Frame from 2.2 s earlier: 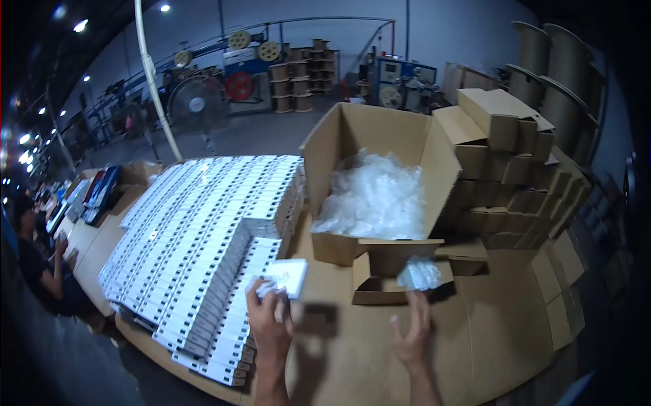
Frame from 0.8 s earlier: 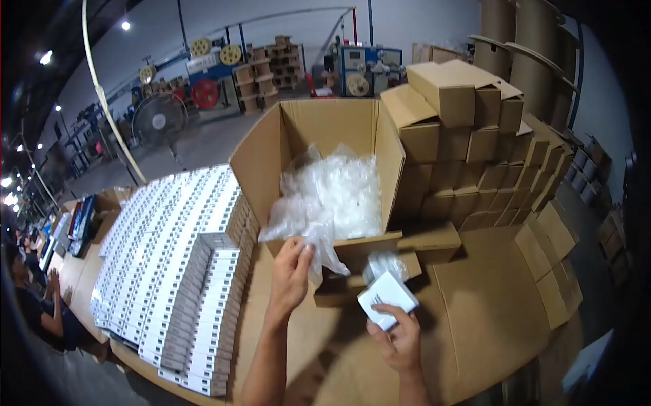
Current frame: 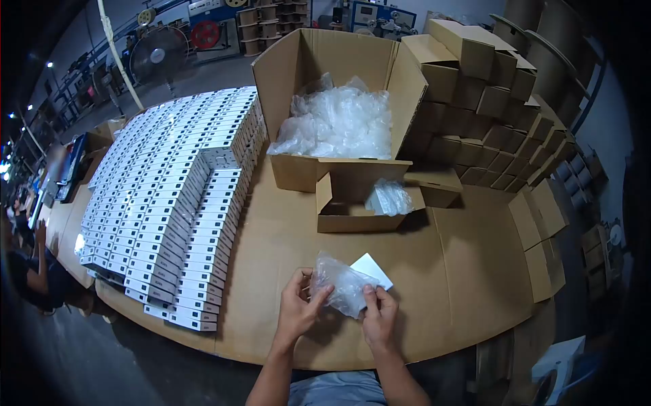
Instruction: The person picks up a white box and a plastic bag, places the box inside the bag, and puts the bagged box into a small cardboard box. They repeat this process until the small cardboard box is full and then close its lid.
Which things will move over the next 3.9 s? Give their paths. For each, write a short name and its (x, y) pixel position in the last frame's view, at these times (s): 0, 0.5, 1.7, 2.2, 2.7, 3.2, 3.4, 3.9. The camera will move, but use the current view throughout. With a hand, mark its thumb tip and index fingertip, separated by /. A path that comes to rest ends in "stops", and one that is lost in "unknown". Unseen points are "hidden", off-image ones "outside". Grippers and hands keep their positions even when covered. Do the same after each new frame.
small white box with logo: (368, 276) (369, 286) (381, 279) (357, 267) (366, 278) (355, 280) (342, 283) (332, 281)
clear plastic bag: (343, 285) (339, 300) (343, 296) (345, 310) (343, 312) (343, 313) (338, 315) (332, 306)
left hand: (330, 287)/(320, 276) (322, 289)/(315, 279) (338, 301)/(330, 283) (341, 307)/(335, 291) (341, 307)/(336, 294) (342, 309)/(337, 292) (321, 295)/(329, 289) (301, 284)/(316, 278)
right hand: (365, 287)/(359, 294) (357, 302)/(359, 300) (384, 293)/(380, 280) (364, 281)/(391, 263) (381, 283)/(397, 268) (364, 277)/(369, 262) (351, 279)/(354, 264) (358, 288)/(359, 283)

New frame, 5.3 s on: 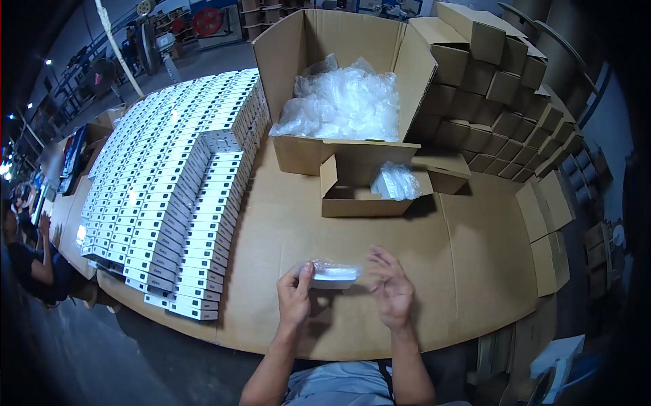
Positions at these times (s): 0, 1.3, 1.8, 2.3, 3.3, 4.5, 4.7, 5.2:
small white box with logo: (334, 276) (398, 177) (383, 181) (378, 185) stops
clear plastic bag: (334, 273) (398, 172) (383, 178) stops
small white box with logo: hidden (210, 132) (204, 126) (207, 132) (419, 215) (369, 244) (368, 249) (364, 253)
clear plastic bag: hidden hidden hidden hidden (362, 95) (332, 256) (341, 241) (333, 255)
left hand: (307, 264)/(321, 266) (237, 157)/(229, 143) (211, 136)/(216, 127) (213, 147)/(212, 135) (368, 98)/(373, 87) (310, 255)/(317, 230) (309, 261)/(317, 241) (320, 255)/(306, 241)
right hand: (365, 277)/(365, 272) (402, 199)/(409, 190) (386, 193)/(390, 188) (376, 211)/(390, 189) (412, 238)/(407, 230) (353, 258)/(354, 244) (346, 261)/(348, 248) (341, 270)/(346, 265)

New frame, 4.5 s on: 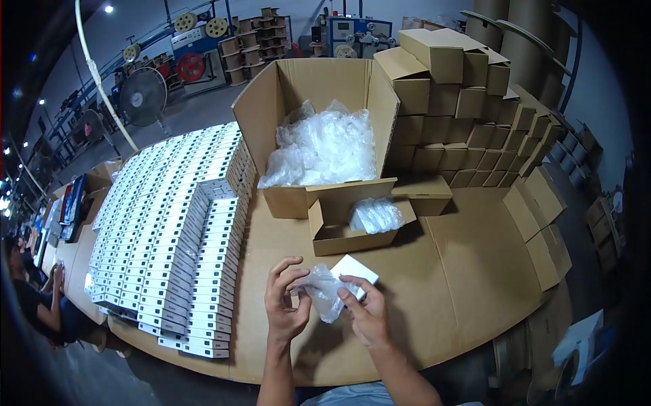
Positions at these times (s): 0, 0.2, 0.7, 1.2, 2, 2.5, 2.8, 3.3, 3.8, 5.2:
small white box with logo: (354, 277) (355, 282) (352, 285) (350, 284) (360, 288) (388, 267) (346, 275) (351, 285) (343, 291) (341, 309)
clear plastic bag: (323, 291) (331, 277) (324, 290) (324, 298) (325, 300) (330, 308) (341, 317) (332, 314) (336, 319) (341, 305)
left hand: (304, 292)/(306, 271) (304, 298)/(308, 280) (313, 291)/(299, 280) (313, 295)/(309, 284) (326, 307)/(315, 291) (334, 315)/(325, 304) (343, 321)/(337, 307) (337, 320)/(330, 303) (332, 310)/(334, 303) (321, 301)/(332, 301)
right hand: (342, 291)/(343, 278) (337, 294)/(338, 283) (335, 302)/(340, 298) (338, 307)/(343, 300) (351, 308)/(355, 305) (398, 278)/(414, 249) (353, 286)/(378, 263) (360, 289)/(379, 272) (349, 285)/(356, 272) (355, 304)/(354, 301)

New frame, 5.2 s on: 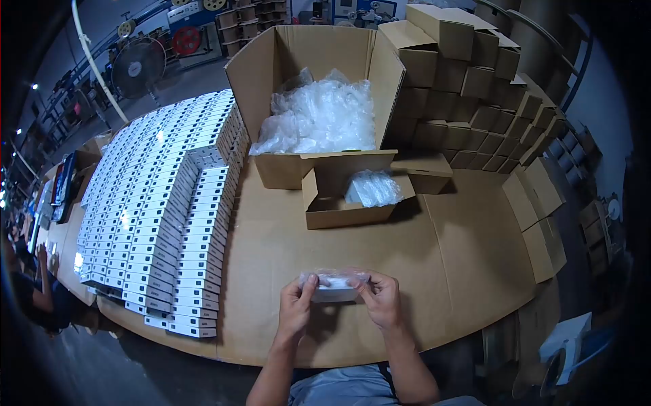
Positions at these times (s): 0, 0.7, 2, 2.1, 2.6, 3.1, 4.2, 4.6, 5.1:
small white box with logo: (335, 287) (332, 289) (353, 191) stops
clear plastic bag: (335, 282) (330, 285) (353, 187) stops
small white box with logo: hidden hidden (195, 148) (195, 147) (199, 148) (289, 224) (393, 201) (393, 173) (347, 199)
clear plastic bag: hidden hidden hidden hidden hidden hidden (295, 80) (280, 76) (321, 221)
left hand: (314, 277)/(324, 278) (301, 272)/(317, 267) (207, 163)/(197, 145) (200, 160)/(199, 143) (203, 157)/(204, 151) (292, 255)/(289, 246) (288, 72)/(288, 73) (276, 79)/(281, 72) (303, 200)/(308, 205)
right hand: (349, 282)/(348, 279) (344, 295)/(343, 278) (358, 206)/(363, 193) (357, 205)/(361, 194) (351, 207)/(359, 202) (319, 255)/(320, 217) (399, 218)/(392, 213) (389, 200)/(384, 185) (339, 224)/(344, 220)

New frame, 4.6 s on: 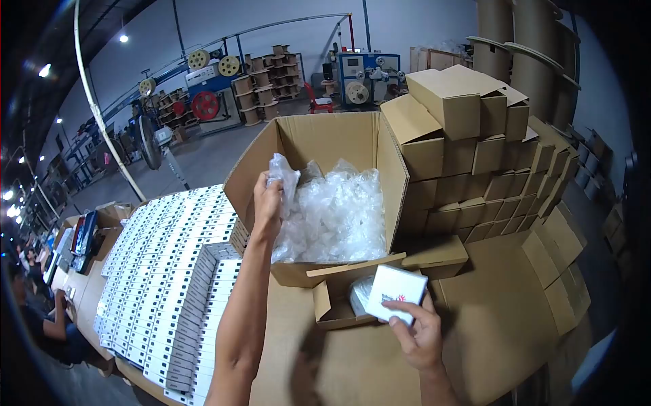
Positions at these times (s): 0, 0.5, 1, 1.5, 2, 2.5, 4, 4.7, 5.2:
small white box with logo: (396, 294) (349, 323) (365, 357) (366, 367) (367, 375) (367, 379) (350, 373) (344, 370) (342, 385)
clear plastic bag: (283, 183) (325, 340) (344, 385) (336, 379) (343, 385) (349, 383) (352, 393) (346, 391) (342, 381)
left hand: (278, 186)/(283, 178) (306, 326)/(312, 329) (321, 367)/(322, 361) (326, 377)/(325, 375) (331, 383)/(323, 375) (337, 379)/(331, 376) (354, 399)/(344, 376) (319, 378)/(331, 372) (309, 381)/(322, 362)
right hand: (390, 321)/(386, 307) (341, 347)/(347, 340) (368, 369)/(362, 371) (380, 386)/(364, 369) (358, 386)/(362, 383) (359, 392)/(366, 387) (360, 373)/(369, 355) (368, 380)/(372, 368) (365, 389)/(369, 374)

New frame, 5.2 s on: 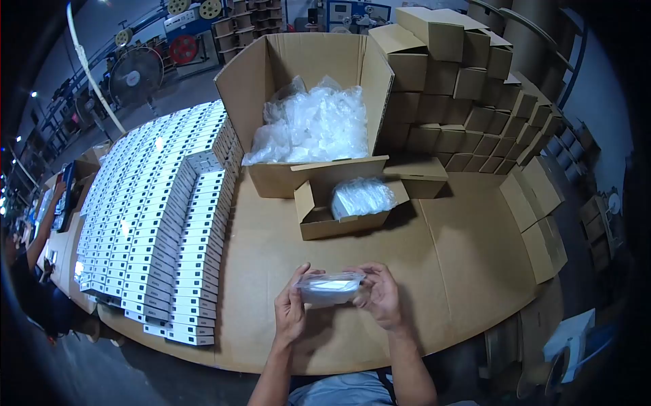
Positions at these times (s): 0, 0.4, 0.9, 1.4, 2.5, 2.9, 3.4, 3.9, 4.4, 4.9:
small white box with logo: (330, 289) (331, 299) (328, 299) (332, 308) (336, 196) (336, 203) stops
clear plastic bag: (330, 286) (326, 297) (328, 294) (329, 307) (335, 191) (335, 199) stops
small white box with logo: hidden hidden hidden hidden (192, 153) (190, 154) (193, 165) (333, 236) (390, 236) (394, 191)
clear plastic bag: hidden hidden hidden hidden hidden hidden hidden hidden (291, 96) (285, 81)
left hand: (295, 285)/(307, 265) (313, 294)/(320, 287) (307, 288)/(318, 290) (320, 307)/(322, 291) (205, 169)/(194, 147) (196, 165)/(196, 147) (194, 177)/(190, 167) (325, 266)/(322, 254) (304, 110)/(291, 104) (275, 82)/(278, 88)
right hand: (355, 291)/(357, 274) (341, 301)/(339, 291) (346, 305)/(344, 294) (342, 314)/(341, 297) (345, 212)/(347, 201) (338, 211)/(342, 207) (331, 233)/(344, 206) (356, 248)/(354, 228) (388, 250)/(382, 246) (385, 220)/(382, 204)

